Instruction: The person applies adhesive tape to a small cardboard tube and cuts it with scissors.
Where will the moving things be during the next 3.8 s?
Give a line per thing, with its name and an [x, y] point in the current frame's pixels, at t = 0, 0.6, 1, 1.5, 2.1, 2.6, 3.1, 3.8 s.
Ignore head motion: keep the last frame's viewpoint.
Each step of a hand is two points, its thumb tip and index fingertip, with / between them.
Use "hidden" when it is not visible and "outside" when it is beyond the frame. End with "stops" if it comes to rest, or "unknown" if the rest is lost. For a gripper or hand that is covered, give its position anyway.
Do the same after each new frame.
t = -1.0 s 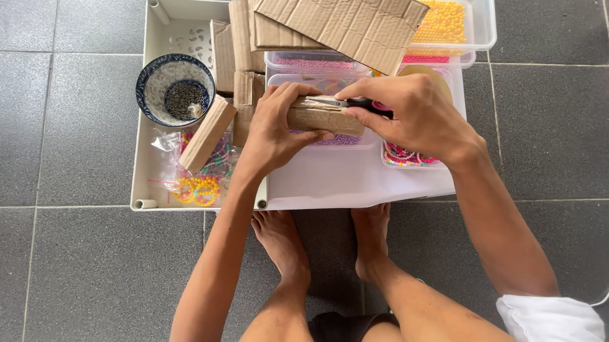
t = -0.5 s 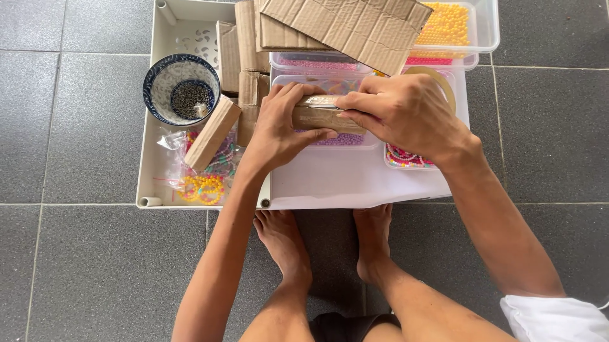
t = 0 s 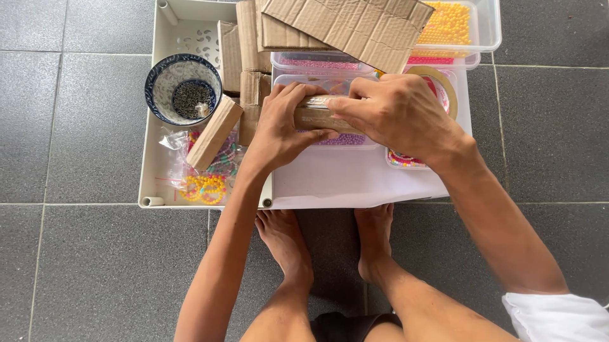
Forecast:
small cardboard tube: [328, 115] [331, 115] [331, 114] [325, 105] [321, 100] stops
black-handled scissors: [339, 109] [359, 111] [366, 111] [371, 96] [353, 100] [355, 103] [362, 105] [356, 99]
left hand: [339, 137]/[324, 96] [338, 137]/[326, 95] [338, 134]/[328, 94] [336, 120]/[318, 96] [324, 114]/[335, 81] [327, 114]/[337, 83] [319, 113]/[336, 82] [342, 115]/[335, 82]
right hand: [336, 107]/[338, 107] [361, 115]/[367, 115] [370, 118]/[371, 111] [368, 103]/[364, 86] [356, 99]/[358, 103] [359, 106]/[366, 111] [371, 108]/[374, 112] [366, 102]/[367, 103]

